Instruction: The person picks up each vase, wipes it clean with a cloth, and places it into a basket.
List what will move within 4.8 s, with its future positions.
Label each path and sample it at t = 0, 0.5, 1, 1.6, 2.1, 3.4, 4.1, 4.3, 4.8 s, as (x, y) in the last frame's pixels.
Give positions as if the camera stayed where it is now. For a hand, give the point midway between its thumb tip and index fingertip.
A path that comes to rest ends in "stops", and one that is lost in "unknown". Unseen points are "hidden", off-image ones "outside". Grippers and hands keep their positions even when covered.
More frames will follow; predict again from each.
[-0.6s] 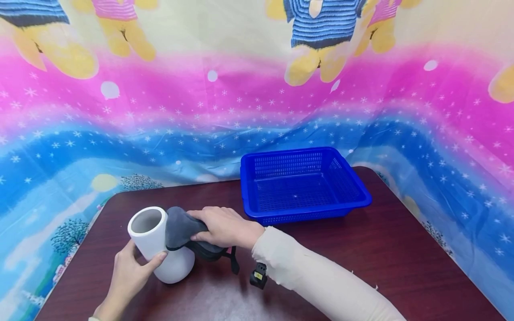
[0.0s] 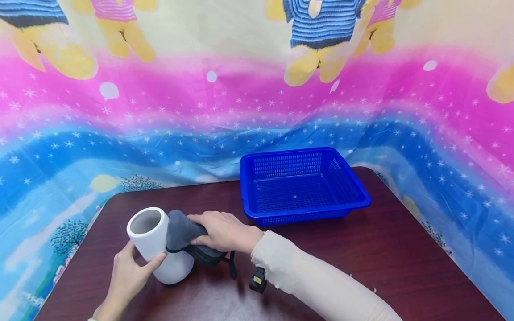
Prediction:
dark gray cloth: (188, 235) (189, 236) (192, 242) (194, 244) (196, 247) (199, 251) (205, 257) stops
right hand: (190, 232) (190, 233) (194, 239) (195, 242) (198, 245) (202, 249) (209, 257) stops

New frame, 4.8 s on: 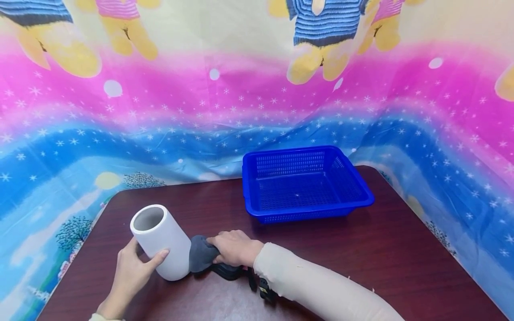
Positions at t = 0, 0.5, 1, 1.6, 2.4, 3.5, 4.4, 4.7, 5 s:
dark gray cloth: (207, 255) (208, 254) (210, 251) (210, 244) (210, 231) (199, 219) (191, 219) stops
right hand: (212, 256) (213, 252) (214, 249) (214, 242) (213, 228) (202, 216) (192, 215) stops

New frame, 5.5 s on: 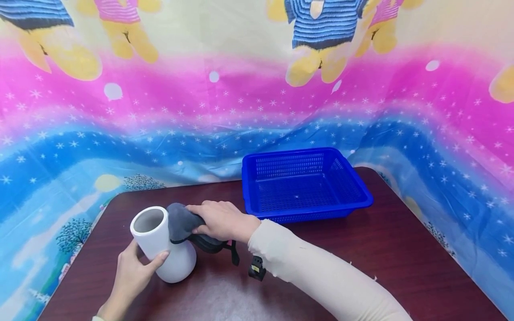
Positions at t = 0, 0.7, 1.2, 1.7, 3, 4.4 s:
dark gray cloth: (190, 226) (191, 231) (193, 235) (195, 240) (197, 244) (199, 248)
right hand: (190, 222) (192, 228) (194, 232) (197, 238) (199, 241) (202, 245)

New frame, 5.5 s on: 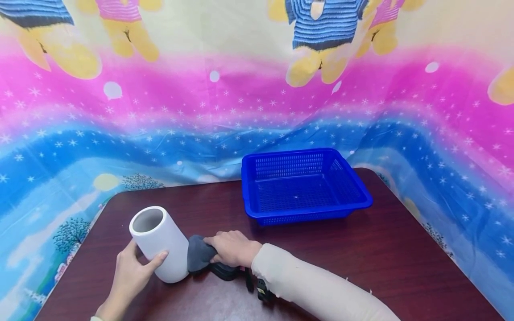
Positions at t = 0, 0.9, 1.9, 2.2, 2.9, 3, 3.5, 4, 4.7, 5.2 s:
dark gray cloth: (205, 255) (206, 255) (207, 242) (203, 238) (199, 224) (197, 223) (189, 222) (188, 224) (190, 229) (192, 232)
right hand: (209, 255) (209, 255) (210, 238) (206, 233) (199, 220) (198, 219) (190, 217) (187, 219) (188, 226) (191, 231)

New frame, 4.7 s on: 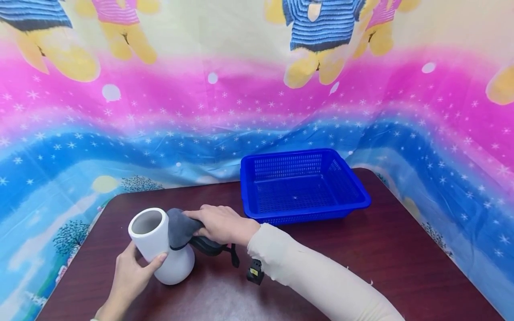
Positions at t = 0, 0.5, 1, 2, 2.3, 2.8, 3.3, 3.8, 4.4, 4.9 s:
dark gray cloth: (189, 230) (191, 234) (192, 236) (196, 243) (198, 245) (198, 245) (198, 246) (199, 246) (202, 250) (206, 254)
right hand: (187, 228) (190, 232) (190, 234) (196, 242) (197, 243) (197, 244) (198, 245) (198, 245) (202, 248) (207, 252)

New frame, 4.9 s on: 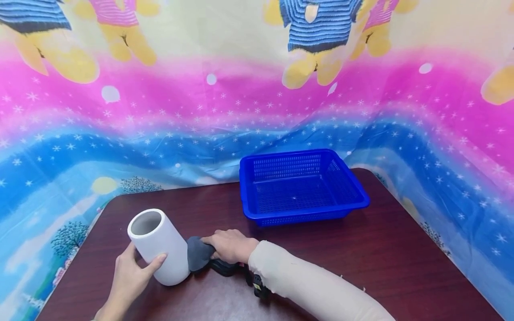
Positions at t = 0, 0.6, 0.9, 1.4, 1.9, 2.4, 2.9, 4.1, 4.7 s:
dark gray cloth: (205, 254) (205, 254) (205, 254) (208, 251) (210, 247) (204, 242) (200, 234) (192, 219) (187, 219)
right hand: (206, 252) (207, 253) (208, 252) (211, 249) (212, 245) (206, 238) (204, 230) (193, 213) (188, 214)

